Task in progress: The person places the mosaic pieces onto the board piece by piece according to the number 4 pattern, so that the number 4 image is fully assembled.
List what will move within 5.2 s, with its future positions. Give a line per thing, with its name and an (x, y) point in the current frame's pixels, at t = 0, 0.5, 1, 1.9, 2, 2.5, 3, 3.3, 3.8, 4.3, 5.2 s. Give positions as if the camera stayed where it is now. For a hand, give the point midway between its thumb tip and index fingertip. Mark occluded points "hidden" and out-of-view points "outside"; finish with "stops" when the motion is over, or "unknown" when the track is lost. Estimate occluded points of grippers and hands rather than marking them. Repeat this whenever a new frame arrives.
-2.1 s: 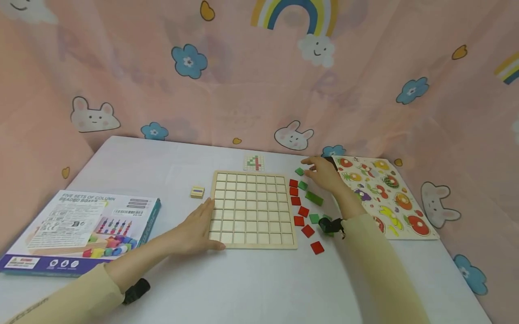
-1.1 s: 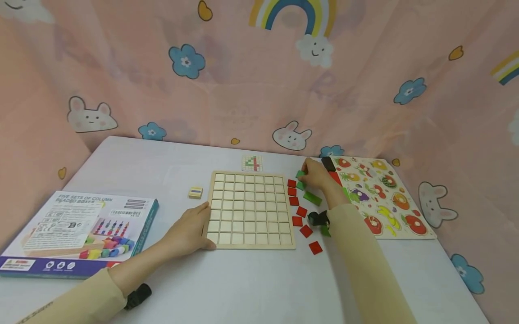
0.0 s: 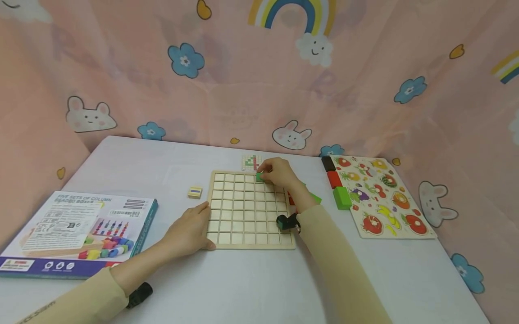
green square tile: (301, 185) (301, 185) (301, 185) (301, 184) (301, 183) (285, 171) (255, 181) (251, 184) stops
right hand: (260, 174) (259, 176) (288, 171) (303, 184) (303, 182) (287, 169) (257, 177) (251, 181) (250, 185) (273, 176) (309, 194)

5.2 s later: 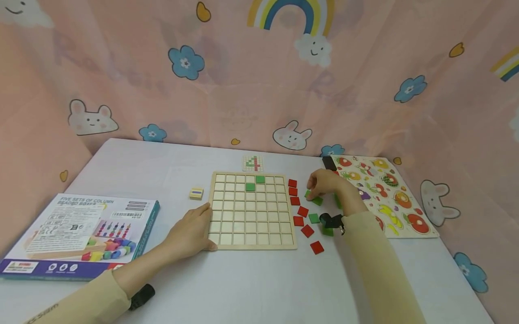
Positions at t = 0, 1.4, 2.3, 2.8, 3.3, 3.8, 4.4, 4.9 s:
green square tile: (309, 195) (244, 190) (240, 196) stops
green square tile: (317, 201) (317, 201) (317, 201) (317, 201) (317, 201) (315, 199) (285, 181) (236, 198)
right hand: (310, 194) (246, 186) (242, 193) (287, 179) (310, 198) (314, 200) (284, 183) (235, 195)

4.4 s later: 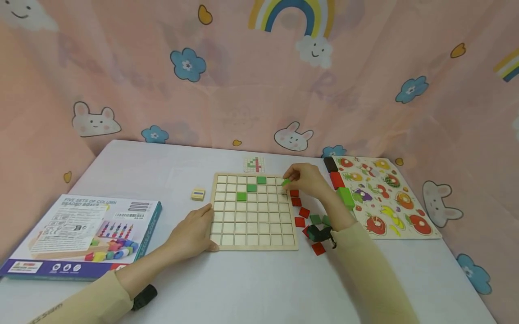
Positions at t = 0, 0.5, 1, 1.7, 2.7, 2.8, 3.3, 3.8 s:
green square tile: (286, 182) (237, 199) (230, 205) stops
green square tile: (315, 219) (315, 219) (315, 219) (315, 219) (315, 219) (315, 219) (315, 217) (306, 206)
right hand: (285, 184) (236, 196) (229, 203) (233, 198) (308, 205) (311, 210) (316, 218) (307, 203)

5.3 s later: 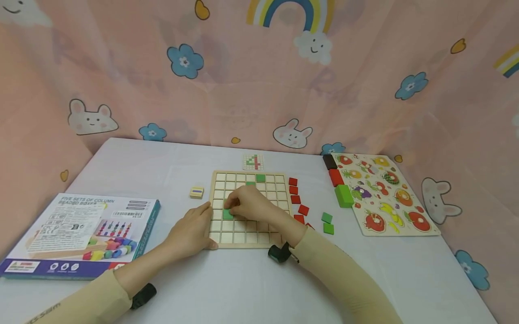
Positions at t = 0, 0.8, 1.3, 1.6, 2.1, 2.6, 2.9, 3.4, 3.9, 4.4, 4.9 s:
green square tile: (328, 229) (328, 229) (328, 229) (328, 229) (326, 227) (312, 213) (288, 203) (253, 203) (241, 211) stops
right hand: (228, 212) (265, 205) (314, 217) (329, 226) (327, 230) (314, 214) (290, 203) (255, 201) (241, 210) (240, 213) (260, 205)

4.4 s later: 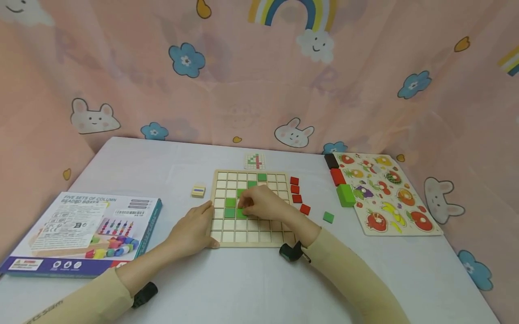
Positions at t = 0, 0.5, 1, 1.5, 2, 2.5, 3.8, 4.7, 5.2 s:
green square tile: (328, 217) (328, 217) (328, 217) (326, 216) (318, 213) (288, 202) (252, 214) stops
right hand: (242, 212) (261, 204) (312, 211) (323, 220) (318, 213) (289, 203) (251, 211) (294, 176) (295, 179)

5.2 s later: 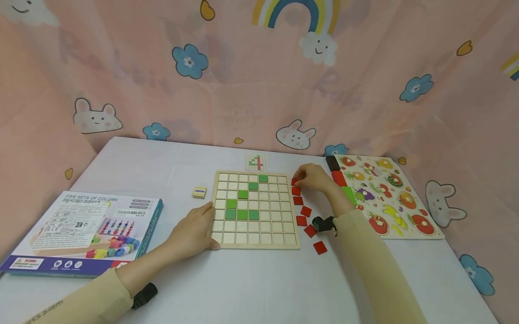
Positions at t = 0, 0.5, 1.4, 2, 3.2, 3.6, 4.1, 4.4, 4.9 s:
red square tile: (295, 182) (295, 178) (264, 186) stops
red square tile: (296, 191) (296, 191) hidden hidden (296, 191) (292, 182) (270, 191) (264, 194) (263, 195)
right hand: (296, 181) (296, 176) (264, 182) (264, 184) (298, 189) (294, 181) (270, 188) (264, 191) (264, 193)

